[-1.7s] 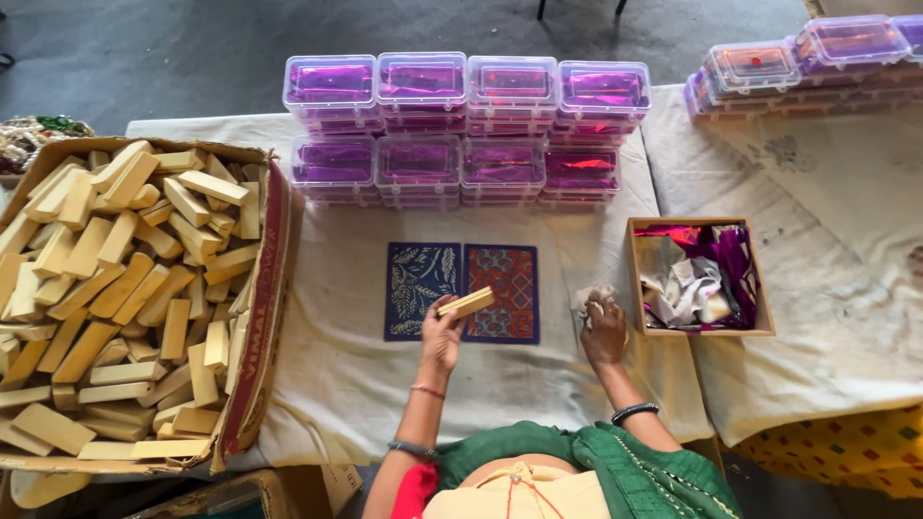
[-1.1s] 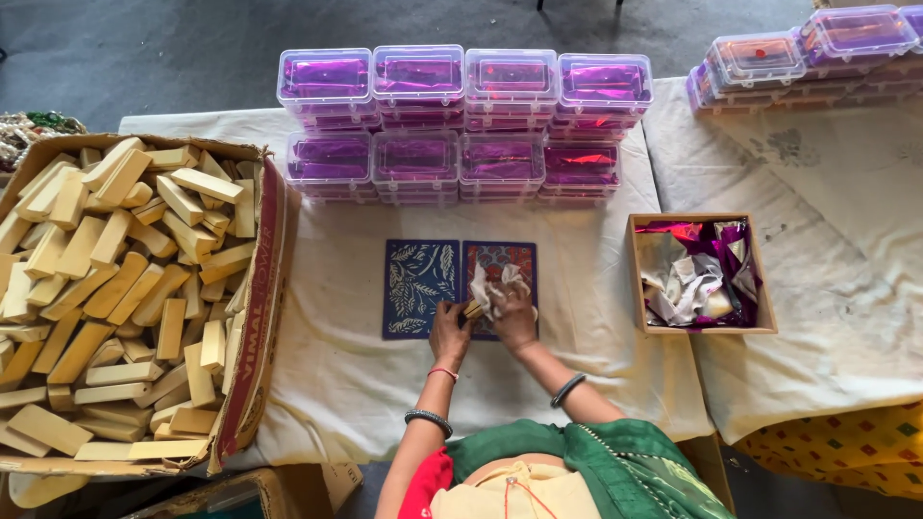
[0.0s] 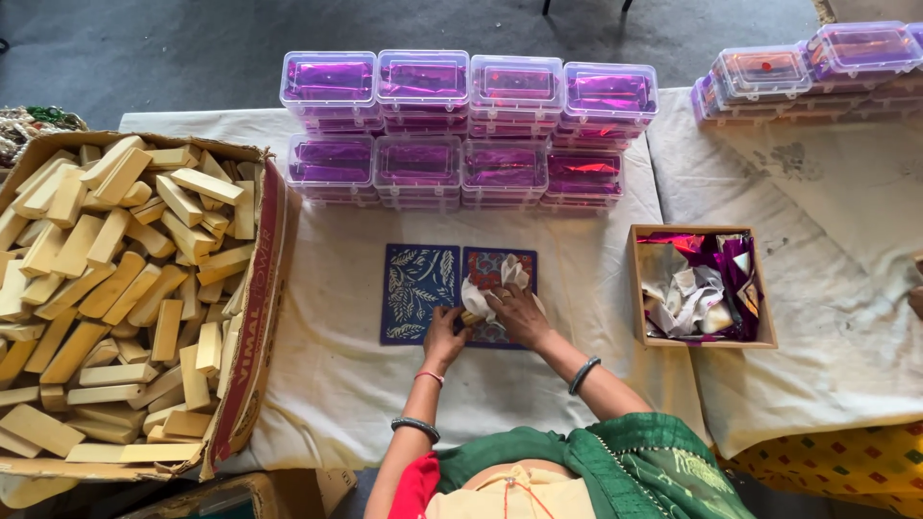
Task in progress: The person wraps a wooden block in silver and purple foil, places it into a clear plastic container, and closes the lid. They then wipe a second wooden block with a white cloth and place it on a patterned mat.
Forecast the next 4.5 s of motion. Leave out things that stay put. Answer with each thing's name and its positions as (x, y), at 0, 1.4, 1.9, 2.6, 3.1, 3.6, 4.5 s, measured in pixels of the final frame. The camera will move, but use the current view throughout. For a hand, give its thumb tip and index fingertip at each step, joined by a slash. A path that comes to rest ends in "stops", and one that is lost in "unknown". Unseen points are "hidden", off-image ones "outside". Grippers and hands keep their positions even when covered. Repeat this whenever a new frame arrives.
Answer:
pale wooden block: (469, 317) hidden (494, 329) (470, 310) (494, 335) (486, 323) (482, 344)
white cloth: (493, 285) (493, 302) (488, 279) (506, 326) (485, 290) (492, 285) (481, 300)
left hand: (470, 329)/(464, 308) (481, 317)/(495, 304) (480, 319)/(496, 302) (452, 304)/(481, 294) (478, 318)/(494, 310) (468, 301)/(491, 300) (470, 306)/(491, 308)
right hand: (498, 315)/(487, 295) (498, 323)/(493, 311) (493, 279)/(495, 269) (518, 333)/(516, 325) (487, 294)/(493, 274) (505, 297)/(502, 281) (483, 307)/(486, 290)

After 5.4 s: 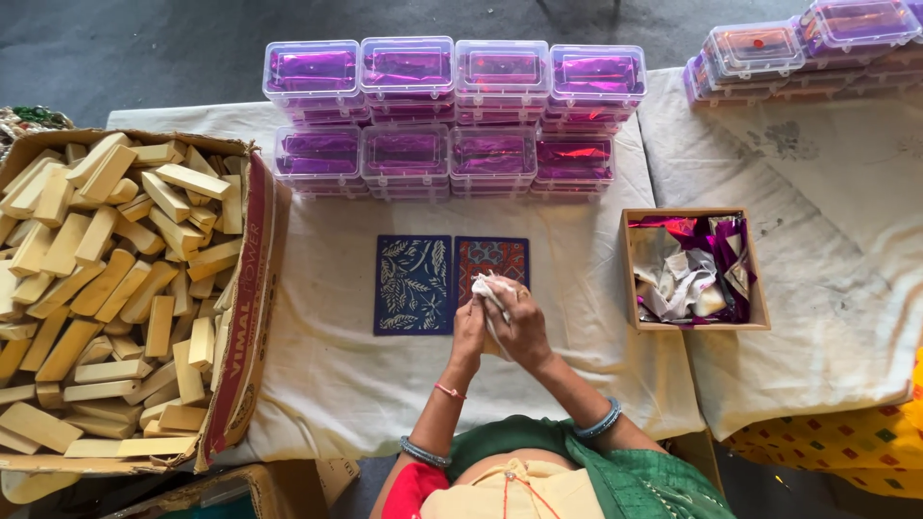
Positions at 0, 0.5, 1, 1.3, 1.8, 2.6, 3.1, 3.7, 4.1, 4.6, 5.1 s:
pale wooden block: (489, 332) (470, 293) (479, 313) (486, 346) (472, 300) (479, 314) (475, 311) (470, 307) (463, 294) (500, 294) (477, 291)
white cloth: (492, 294) (477, 308) (505, 316) (505, 314) (486, 291) (509, 308) (475, 293) (509, 308) (484, 307) (526, 282) (534, 299)
left hand: (478, 292)/(498, 296) (457, 292)/(471, 286) (462, 286)/(491, 293) (495, 315)/(504, 312) (462, 286)/(483, 278) (467, 288)/(486, 292) (455, 281)/(474, 276) (460, 285)/(480, 281) (451, 279)/(452, 270) (499, 310)/(502, 290) (463, 292)/(480, 288)
right hand: (489, 300)/(490, 280) (477, 318)/(481, 304) (507, 306)/(511, 290) (491, 290)/(496, 287) (481, 304)/(487, 282) (496, 276)/(496, 285) (481, 330)/(479, 309) (509, 267)/(507, 283) (472, 323)/(480, 298) (522, 262)/(527, 259) (551, 271)/(537, 280)

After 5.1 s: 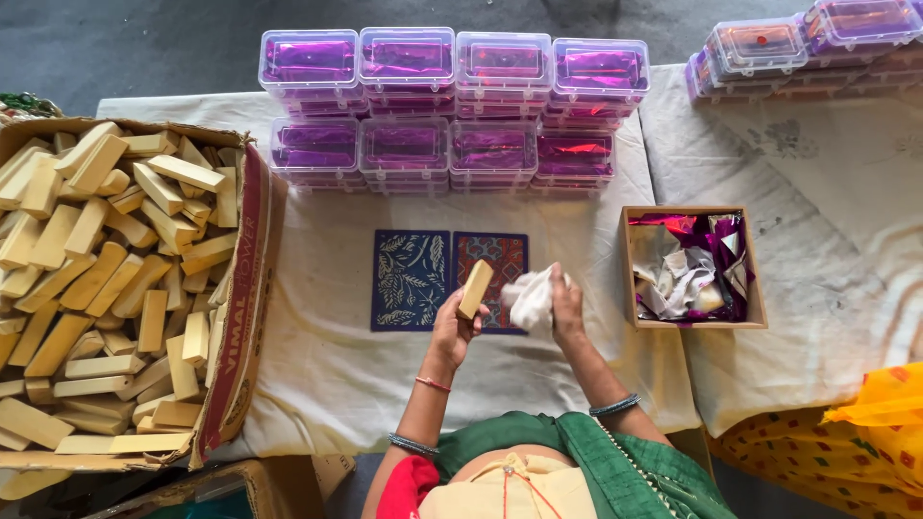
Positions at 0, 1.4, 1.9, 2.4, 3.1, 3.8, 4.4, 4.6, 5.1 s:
pale wooden block: (475, 290) hidden (467, 305) (474, 296) (468, 293) (450, 315) (468, 308) (467, 309) (459, 305)
white cloth: (531, 298) (487, 287) (492, 288) (491, 287) (483, 310) (459, 285) (492, 253) (477, 270) (502, 305)
left hand: (460, 291)/(477, 287) (469, 310)/(467, 293) (476, 313)/(470, 292) (477, 302)/(474, 281) (459, 290)/(473, 274) (444, 282)/(462, 282) (460, 281)/(474, 281) (458, 279)/(473, 274) (449, 282)/(463, 282)
right hand: (549, 270)/(534, 279) (473, 302)/(476, 286) (485, 305)/(484, 286) (485, 312)/(482, 284) (481, 319)/(486, 294) (451, 293)/(462, 272) (491, 249)/(498, 237) (474, 275)/(481, 256) (491, 321)/(501, 299)

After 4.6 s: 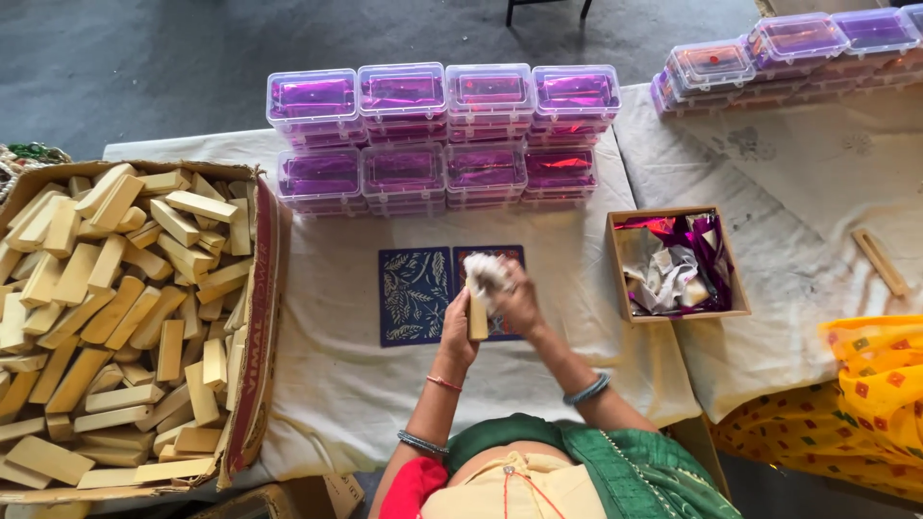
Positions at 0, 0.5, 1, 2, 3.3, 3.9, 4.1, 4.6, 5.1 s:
pale wooden block: (477, 314) (470, 311) (490, 317) (507, 272) (495, 267) stops
white cloth: (486, 275) (513, 306) (507, 272) (589, 305) stops
pale wooden block: (213, 362) (213, 362) (213, 362) (213, 362) (213, 362) (213, 362) (213, 362) (209, 366) (206, 327)
left hand: (466, 286)/(480, 281) (458, 290)/(471, 290) (477, 288)/(497, 297) (498, 282)/(512, 259) (187, 394)/(172, 383) (204, 381)/(181, 376) (212, 392)/(176, 379) (186, 377)/(148, 375) (150, 395)/(121, 396)
right hand: (484, 280)/(489, 262) (504, 323)/(511, 301) (499, 275)/(503, 264) (572, 320)/(585, 301) stops

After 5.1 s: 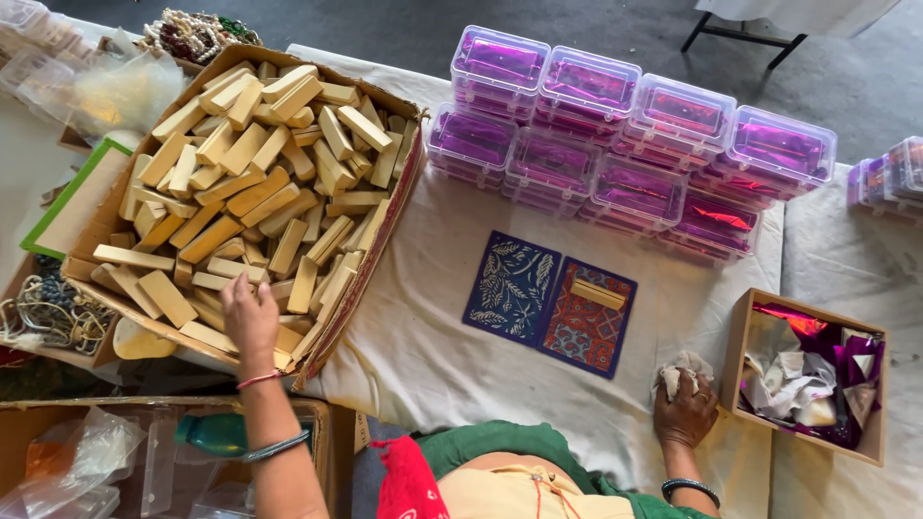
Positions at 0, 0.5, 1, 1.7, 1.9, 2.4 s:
tan wooden block: hidden hidden (237, 319) (323, 249) (267, 251) (244, 259)
left hand: (266, 281)/(244, 272) (291, 356)/(257, 332) (253, 325)/(234, 319) (305, 258)/(308, 254) (285, 272)/(254, 269) (338, 305)/(321, 289)

